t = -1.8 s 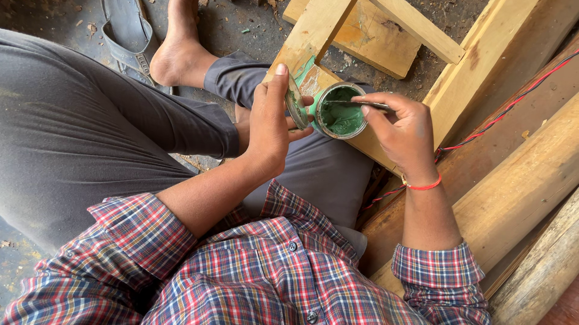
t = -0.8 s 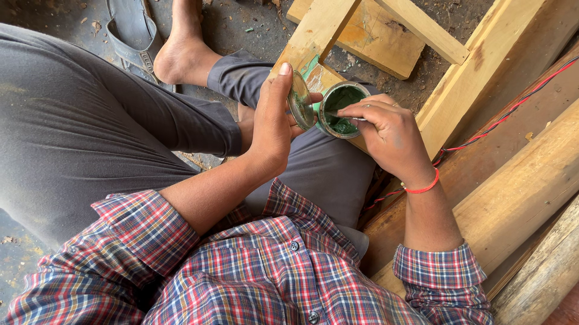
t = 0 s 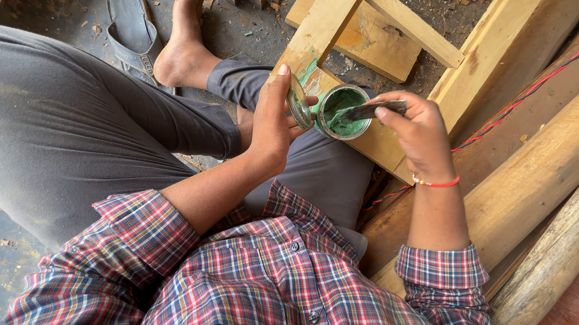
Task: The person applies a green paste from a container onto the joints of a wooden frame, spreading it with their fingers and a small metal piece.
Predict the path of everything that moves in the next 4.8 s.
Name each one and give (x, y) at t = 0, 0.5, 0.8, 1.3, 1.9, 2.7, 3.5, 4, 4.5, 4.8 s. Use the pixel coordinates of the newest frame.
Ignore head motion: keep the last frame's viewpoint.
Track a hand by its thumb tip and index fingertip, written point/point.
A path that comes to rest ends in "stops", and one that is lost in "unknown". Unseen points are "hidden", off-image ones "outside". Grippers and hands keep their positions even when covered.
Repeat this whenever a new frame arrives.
flat metal scraper: (373, 110) (401, 106) (408, 136) (383, 148) (387, 160) (421, 157) (400, 166) (423, 158) (385, 141) (377, 137)
left hand: (279, 70)/(291, 72) (281, 71)/(294, 79) (286, 68)/(292, 81) (285, 67)/(293, 81) (288, 66)/(292, 81) (289, 64)/(294, 80) (292, 65)/(297, 77) (291, 62)/(297, 76) (288, 66)/(296, 79) (286, 63)/(293, 77)
right hand: (379, 111)/(373, 101) (416, 106)/(413, 93) (419, 143)/(416, 129) (396, 179)/(379, 158) (408, 174)/(395, 168) (430, 164)/(426, 145) (412, 193)/(402, 172) (432, 164)/(433, 150) (402, 149)/(384, 138) (393, 146)/(378, 142)

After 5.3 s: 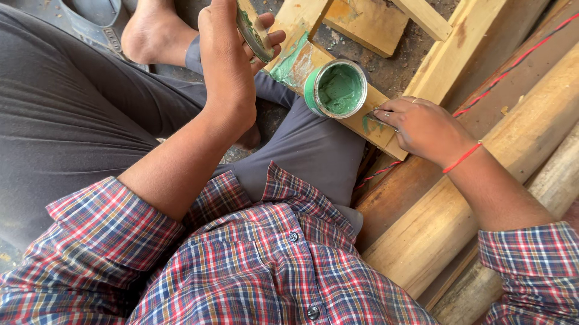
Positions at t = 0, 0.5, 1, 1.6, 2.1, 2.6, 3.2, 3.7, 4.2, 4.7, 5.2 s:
round metal can lid: (254, 35) (260, 42) (264, 41) (261, 37) (260, 39) (300, 34) (318, 97) (315, 102) (327, 103) (327, 93) (323, 86)
flat metal scraper: (382, 116) (380, 123) (377, 125) (380, 108) (375, 119) (365, 123) (388, 106) (389, 117) (386, 115) (402, 111) (414, 114)
left hand: (220, 11)/(244, 13) (225, 8)/(245, 15) (230, 8)/(247, 4) (230, 14)/(247, 13) (231, 8)/(243, 9) (324, 59)/(282, 0) (319, 129)/(332, 81) (319, 130)/(329, 79) (337, 149)/(338, 77) (323, 152)/(341, 68) (328, 104)/(310, 25)
right hand: (398, 124)/(376, 113) (375, 131)/(377, 119) (371, 115)/(376, 110) (381, 106)/(387, 102) (376, 134)/(373, 128) (378, 139)/(370, 135) (387, 107)/(390, 101) (383, 118)/(386, 113) (381, 117)/(385, 111) (400, 115)/(402, 110) (412, 112)/(417, 111)

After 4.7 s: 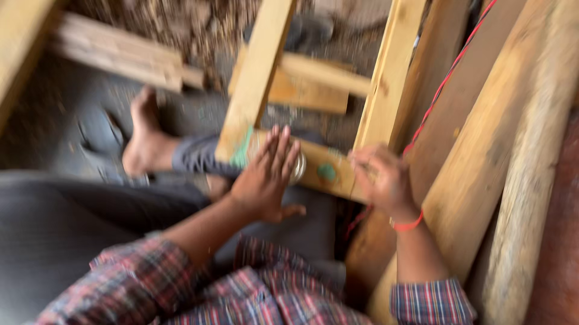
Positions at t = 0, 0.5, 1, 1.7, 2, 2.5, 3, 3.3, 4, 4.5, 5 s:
green putty can: (292, 165) (292, 165) (280, 164) (294, 174) (362, 237) (382, 261) (381, 248) stops
round metal can lid: (292, 163) (282, 160) (281, 164) (296, 174) (365, 240) (386, 264) (389, 258) stops
flat metal scraper: (356, 161) (366, 160) (380, 160) (448, 142) (479, 147) (476, 148) (439, 148) (431, 146) (434, 149) (431, 141) (409, 146)
left hand: (304, 211)/(294, 143) (290, 172)/(259, 123) (279, 147)/(258, 135) (305, 199)/(289, 146) (346, 263)/(377, 218) (359, 285)/(411, 257) (355, 211)/(359, 165) (357, 243)/(374, 206) (191, 78)/(180, 69) (255, 131)/(255, 126) (262, 133)/(264, 124)
right hand: (356, 163)/(355, 160) (364, 159)/(366, 157) (376, 156)/(379, 159) (451, 143)/(461, 141) (484, 149)/(490, 147) (481, 148)/(489, 145) (451, 151)/(453, 139) (443, 146)/(444, 136) (443, 156)/(448, 154) (441, 145)/(445, 141) (426, 149)/(425, 143)

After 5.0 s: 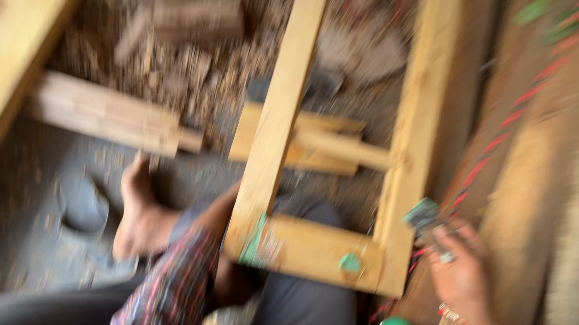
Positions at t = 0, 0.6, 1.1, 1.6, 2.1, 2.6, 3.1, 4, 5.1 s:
flat metal scraper: (428, 226) (390, 202) (389, 196) (384, 191) (377, 182) (374, 178) (375, 178) (382, 178) (369, 183)
small black tube with green smears: hidden hidden (236, 147) (299, 183) (342, 185) (358, 185) (336, 133) (347, 180) (357, 202)
left hand: (274, 189)/(275, 178) (245, 161)/(231, 149) (249, 149)/(225, 131) (314, 186)/(291, 169) (347, 198)/(346, 173) (364, 191)/(363, 157) (343, 137)/(338, 93) (346, 190)/(363, 138) (359, 218)/(377, 159)
right hand: (446, 231)/(444, 224) (399, 203)/(393, 197) (399, 193)/(394, 189) (394, 188)/(391, 184) (387, 184)/(384, 168) (385, 187)/(374, 177) (383, 189)/(374, 176) (391, 193)/(383, 180) (372, 197)/(366, 185)

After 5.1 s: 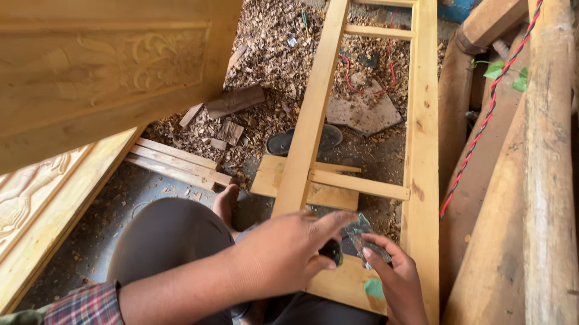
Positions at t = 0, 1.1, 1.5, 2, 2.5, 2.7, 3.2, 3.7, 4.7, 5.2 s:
flat metal scraper: (364, 237) (329, 238) (330, 236) (333, 233) (336, 230) (333, 231) (340, 234) (344, 235) (340, 230) (352, 229)
small black tube with green smears: (330, 252) (348, 277) hidden hidden hidden hidden hidden hidden hidden hidden
left hand: (331, 269)/(351, 212) (344, 299)/(350, 270) (346, 279)/(355, 266) (353, 295)/(353, 281) (354, 276)/(343, 258) (351, 277)/(341, 259) (354, 280)/(341, 260) (351, 282)/(340, 262) (339, 275)/(334, 271) (345, 269)/(332, 260)
right hand: (366, 252)/(362, 239) (344, 283)/(340, 255) (341, 266)/(337, 238) (341, 252)/(344, 228) (349, 268)/(352, 243) (347, 267)/(349, 242) (350, 268)/(355, 243) (357, 269)/(360, 243) (351, 262)/(350, 236) (355, 257)/(359, 234)

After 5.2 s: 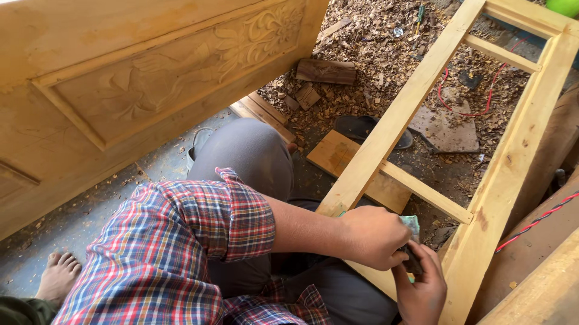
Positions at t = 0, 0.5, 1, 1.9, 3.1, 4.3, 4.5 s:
flat metal scraper: (411, 232) (406, 232) (410, 233) (429, 228) (369, 249) stops
small black tube with green smears: hidden hidden hidden (414, 246) (417, 209) (402, 232) (403, 231)
left hand: (399, 260)/(385, 248) (403, 266)/(385, 252) (408, 262)/(388, 251) (408, 237)/(405, 237) (410, 212)/(422, 203) (388, 233)/(408, 227) (389, 233)/(409, 225)
right hand: (395, 257)/(409, 240) (391, 257)/(405, 245) (396, 257)/(410, 245) (400, 246)/(421, 236) (396, 250)/(407, 238) (388, 270)/(397, 245) (390, 273)/(396, 251)

